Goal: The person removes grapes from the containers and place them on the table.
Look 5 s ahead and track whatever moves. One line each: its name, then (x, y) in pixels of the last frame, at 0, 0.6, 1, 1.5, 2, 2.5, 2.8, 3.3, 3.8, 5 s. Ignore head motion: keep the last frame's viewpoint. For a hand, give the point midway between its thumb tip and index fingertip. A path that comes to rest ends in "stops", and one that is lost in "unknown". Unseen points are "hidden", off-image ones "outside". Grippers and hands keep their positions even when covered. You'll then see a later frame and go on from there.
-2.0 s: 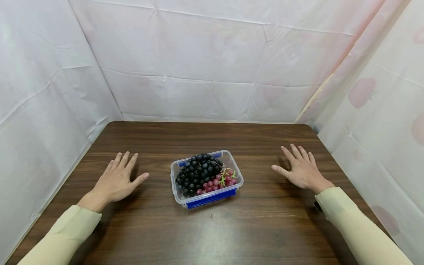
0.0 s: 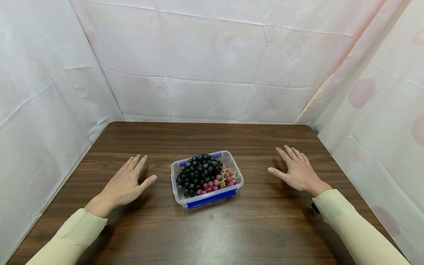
right hand: (275, 159) (273, 160) (273, 160) (271, 161) (269, 161) (267, 161) (266, 161) stops

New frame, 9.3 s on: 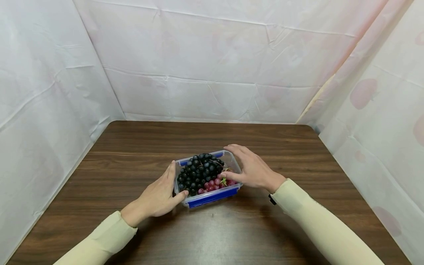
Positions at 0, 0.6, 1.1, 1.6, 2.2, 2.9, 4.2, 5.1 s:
right hand: (222, 162) (216, 162) (210, 162) (206, 164) (202, 165) (199, 166) stops

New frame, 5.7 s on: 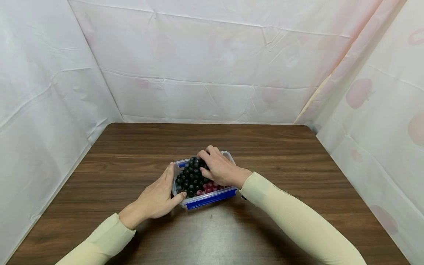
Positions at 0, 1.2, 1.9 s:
bunch of black grapes: (199, 167) (202, 160) (209, 152)
right hand: (197, 164) (203, 157) (212, 148)

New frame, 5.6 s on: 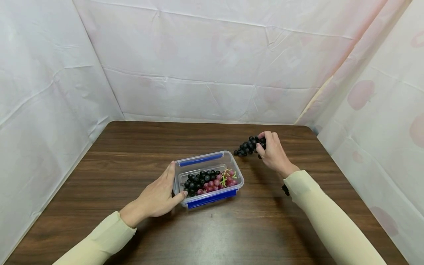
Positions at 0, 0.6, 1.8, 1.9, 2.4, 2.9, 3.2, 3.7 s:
bunch of black grapes: (254, 146) (253, 152) (254, 156) stops
right hand: (258, 141) (259, 148) (257, 156) (256, 156) (256, 156) (256, 153) (252, 151) (244, 153)

